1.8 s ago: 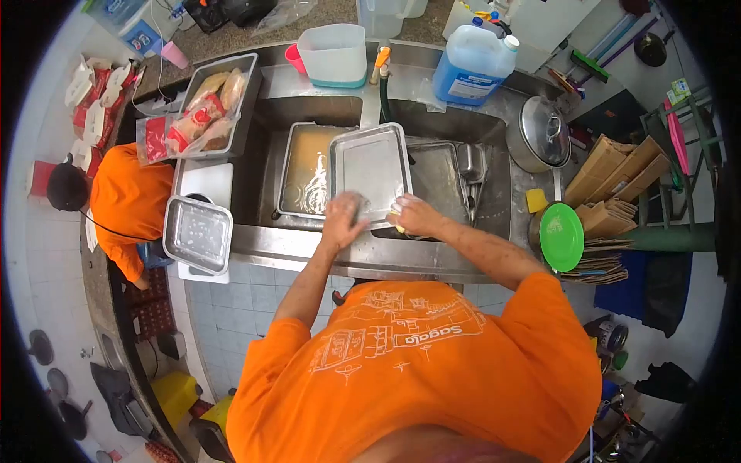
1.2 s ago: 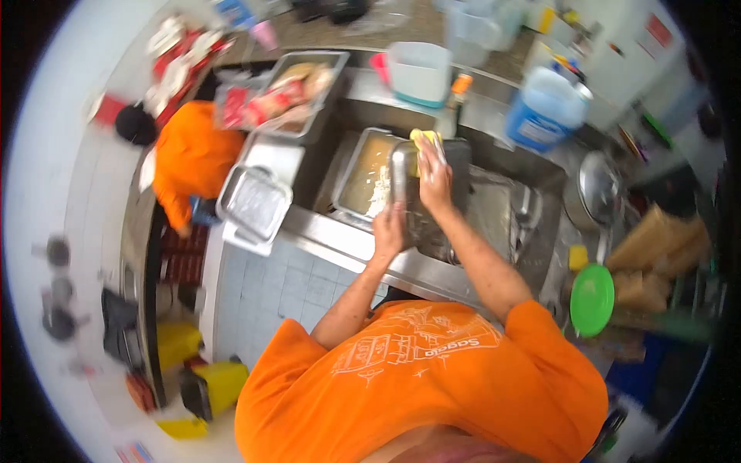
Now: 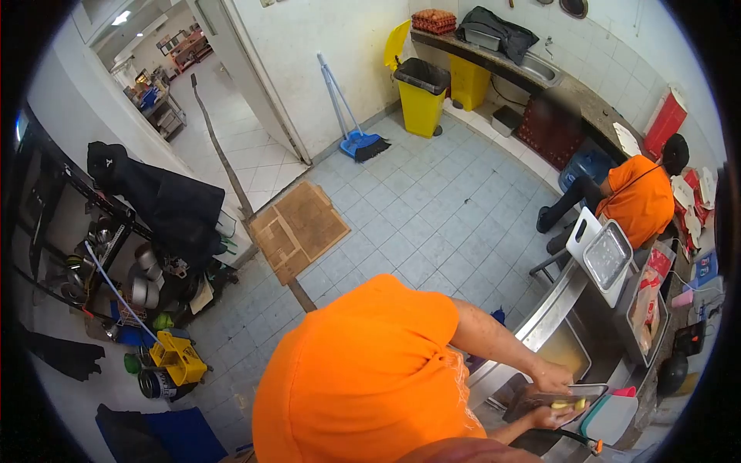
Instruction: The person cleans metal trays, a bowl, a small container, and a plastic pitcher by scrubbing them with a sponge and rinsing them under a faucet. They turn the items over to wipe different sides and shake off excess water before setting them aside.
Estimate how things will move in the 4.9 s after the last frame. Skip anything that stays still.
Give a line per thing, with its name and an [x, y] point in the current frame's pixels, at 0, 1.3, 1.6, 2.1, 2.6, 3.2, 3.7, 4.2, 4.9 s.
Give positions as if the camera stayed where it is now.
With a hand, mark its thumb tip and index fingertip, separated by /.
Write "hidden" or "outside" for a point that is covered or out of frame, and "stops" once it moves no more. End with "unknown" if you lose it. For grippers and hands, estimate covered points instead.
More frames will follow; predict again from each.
yellow sponge: [567, 404] [562, 418] [564, 417] [569, 423] [573, 444] [537, 442] [543, 410] [538, 411] [579, 372]
medium steel tray: [556, 402] [548, 413] [551, 412] [560, 416] [562, 424] [575, 423] [593, 405] [607, 353] [586, 342]
left hand: [569, 395]/[557, 393] [565, 424]/[547, 418] [564, 421]/[548, 416] [554, 422]/[552, 415] [558, 420]/[557, 414] [576, 406]/[571, 401] [574, 400]/[571, 393] [584, 331]/[588, 331] [604, 242]/[595, 241]
right hand: [577, 409]/[588, 403] [557, 416]/[568, 413] [562, 415]/[572, 412] [571, 421]/[581, 418] [580, 439]/[584, 440] [556, 425]/[560, 424] [550, 411]/[554, 401] [551, 413]/[547, 408] [576, 368]/[575, 369]

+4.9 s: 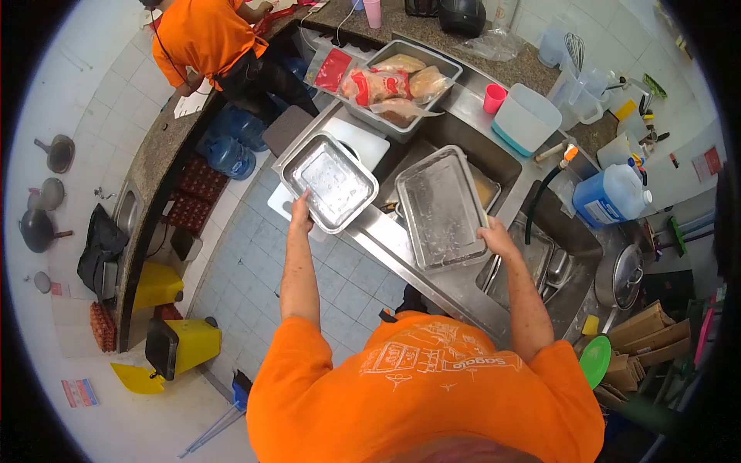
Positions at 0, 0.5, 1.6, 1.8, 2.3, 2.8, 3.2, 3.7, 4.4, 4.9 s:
yellow sponge: [484, 222] [443, 184] [403, 194] [425, 198] [398, 206] [459, 242] [518, 302] [517, 294] [583, 262] [530, 102]
medium steel tray: [442, 208] [402, 177] [347, 176] stops
small steel tray: [329, 182] [317, 193] [357, 186] [381, 197] [364, 189] [345, 176] stops
round steel bowl: [346, 150] [346, 150] [346, 150] [335, 139] [316, 158] [344, 166] stops
small clear plastic container: hidden hidden hidden hidden hidden [312, 119] [309, 120] [305, 169] [342, 170] [342, 170]
left hand: [310, 188]/[309, 192] [303, 199]/[308, 201] [330, 180]/[333, 183] [318, 169]/[316, 176] [294, 182]/[296, 185] [321, 184]/[307, 187] [306, 136]/[305, 144] [315, 171]/[306, 168] [528, 212]/[525, 205] [465, 253]/[459, 248]
right hand: [479, 232]/[478, 226] [436, 194]/[438, 189] [394, 186]/[395, 185] [415, 207]/[416, 192] [388, 202]/[393, 195] [451, 235]/[451, 232] [515, 292]/[518, 288] [525, 288]/[520, 288] [588, 257]/[585, 251] [525, 96]/[521, 81]

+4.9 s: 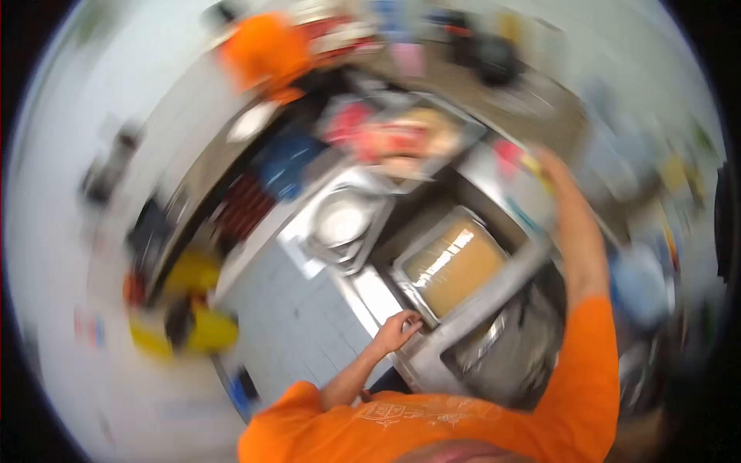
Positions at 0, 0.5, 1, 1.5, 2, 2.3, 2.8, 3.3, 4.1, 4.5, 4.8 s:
yellow sponge: [534, 167] [541, 176] [547, 187] [631, 232] [531, 382] [527, 396] [520, 403] [491, 368] [479, 383] [415, 345] [410, 336]
large worn metal baking tray: [509, 345] [509, 345] [509, 345] [509, 345] [509, 345] [509, 346] [516, 352] [503, 367] [480, 386] [431, 350] [432, 340]
left hand: [418, 324]/[416, 318] [306, 429]/[304, 431] [315, 439]/[313, 440] [343, 390]/[342, 386] [497, 364]/[495, 359] [483, 348]/[477, 339] [492, 353]/[495, 345] [482, 356]/[489, 342] [470, 372]/[472, 370] [406, 336]/[411, 336] [390, 347]/[381, 340]
right hand: [527, 159]/[526, 141] [505, 176]/[504, 160] [516, 184]/[519, 165] [633, 224]/[628, 208] [545, 383]/[545, 372] [542, 402]/[546, 390] [532, 408]/[529, 395] [490, 373]/[496, 368] [479, 381]/[485, 370] [409, 341]/[417, 332] [403, 334]/[411, 324]

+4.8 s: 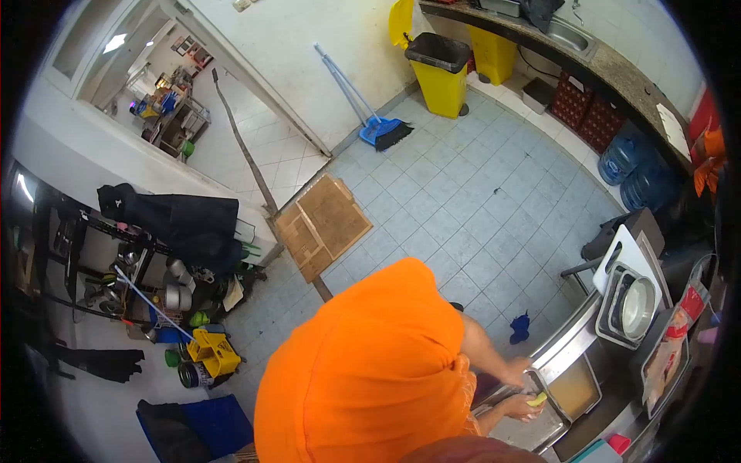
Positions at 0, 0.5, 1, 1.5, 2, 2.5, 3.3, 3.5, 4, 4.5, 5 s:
yellow sponge: [536, 399] [531, 431] [539, 462] [542, 436] [538, 445] [532, 443] [538, 433] [534, 413] [533, 420] [502, 433] outside
large worn metal baking tray: [527, 417] [521, 441] [523, 446] [521, 447] [518, 447] [514, 447] [514, 447] [513, 449] [510, 449] [516, 445] [516, 444]
left hand: [526, 381]/[531, 367] [525, 403]/[531, 395] [543, 409]/[547, 398] [538, 410]/[541, 403] [532, 410]/[536, 402] [531, 409]/[535, 400] [534, 408]/[535, 401] [535, 407]/[532, 404] [534, 408]/[530, 406] [529, 404]/[536, 395] [534, 408]/[538, 399]
right hand: [539, 394]/[546, 399] [527, 427]/[534, 425] [539, 456]/[545, 459] [538, 433]/[546, 436] [533, 443]/[536, 443] [530, 445]/[527, 446] [532, 433]/[535, 433] [525, 415]/[531, 411] [523, 422]/[529, 421] [502, 438]/[508, 436] outside

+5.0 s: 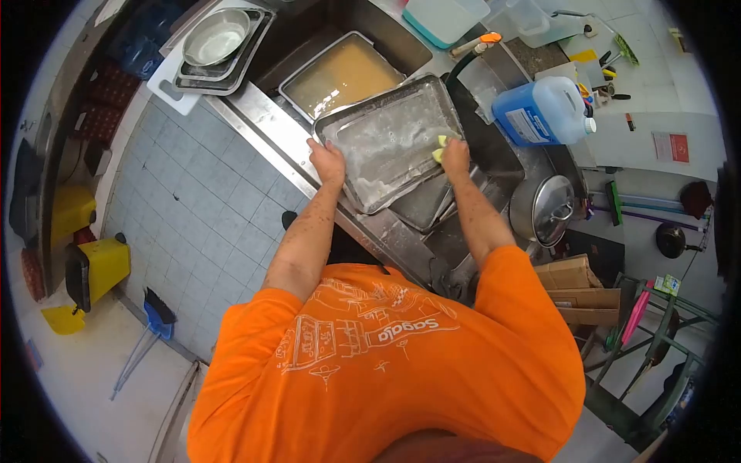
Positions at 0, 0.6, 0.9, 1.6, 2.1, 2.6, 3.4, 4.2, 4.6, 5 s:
yellow sponge: [441, 149] [417, 148] [440, 148] [404, 107] [378, 115] [396, 91] [439, 146] [391, 79] [459, 129] [448, 140]
large worn metal baking tray: [389, 142] [392, 140] [393, 139] [395, 128] [398, 141] [411, 148] [406, 153] [401, 153] stops
left hand: [328, 143]/[316, 141] [332, 142]/[318, 142] [332, 141]/[317, 141] [341, 147]/[313, 118] [364, 126]/[341, 119] [358, 109]/[352, 114] [351, 131]/[343, 131] [338, 132]/[329, 127] stops
right hand: [446, 146]/[447, 145] [422, 142]/[422, 142] [442, 152]/[443, 146] [394, 123]/[398, 113] [376, 133]/[375, 118] [389, 111]/[393, 94] [420, 135]/[438, 139] [382, 92]/[385, 80] [457, 143]/[465, 129] [438, 147]/[445, 142]

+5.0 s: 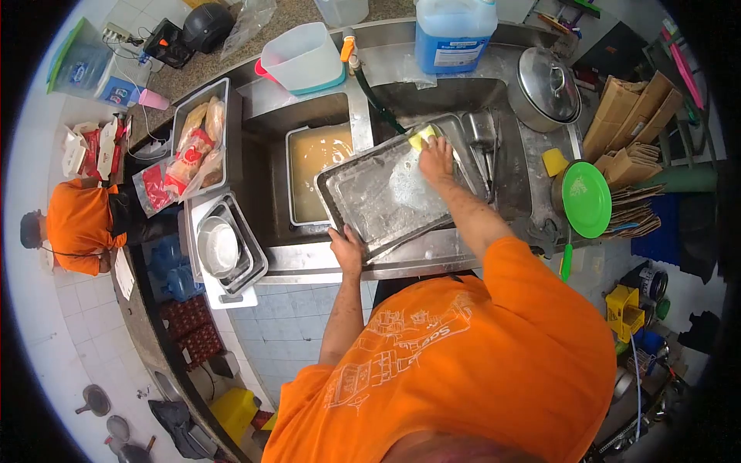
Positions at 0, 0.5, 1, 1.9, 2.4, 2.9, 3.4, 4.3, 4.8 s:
yellow sponge: [423, 138] [403, 156] [377, 216] [426, 207] [435, 206] [481, 139] [510, 90] [321, 218] [352, 161]
large worn metal baking tray: [399, 189] [396, 190] [402, 179] [398, 182] [398, 179] [414, 181] [439, 184] [364, 177] [371, 194]
left hand: [348, 225]/[341, 230] [349, 225]/[341, 229] [347, 213]/[342, 218] [347, 210]/[338, 215] [346, 211]/[336, 215] [346, 193]/[366, 193] [377, 185]/[377, 203] [317, 228]/[324, 221] [325, 236]/[335, 235]
right hand: [423, 152]/[423, 141] [418, 161]/[413, 155] [387, 221]/[377, 216] [432, 219]/[434, 208] [443, 207]/[438, 200] [470, 158]/[484, 139] [503, 85]/[512, 85] [333, 234]/[319, 227] [359, 182]/[352, 168]

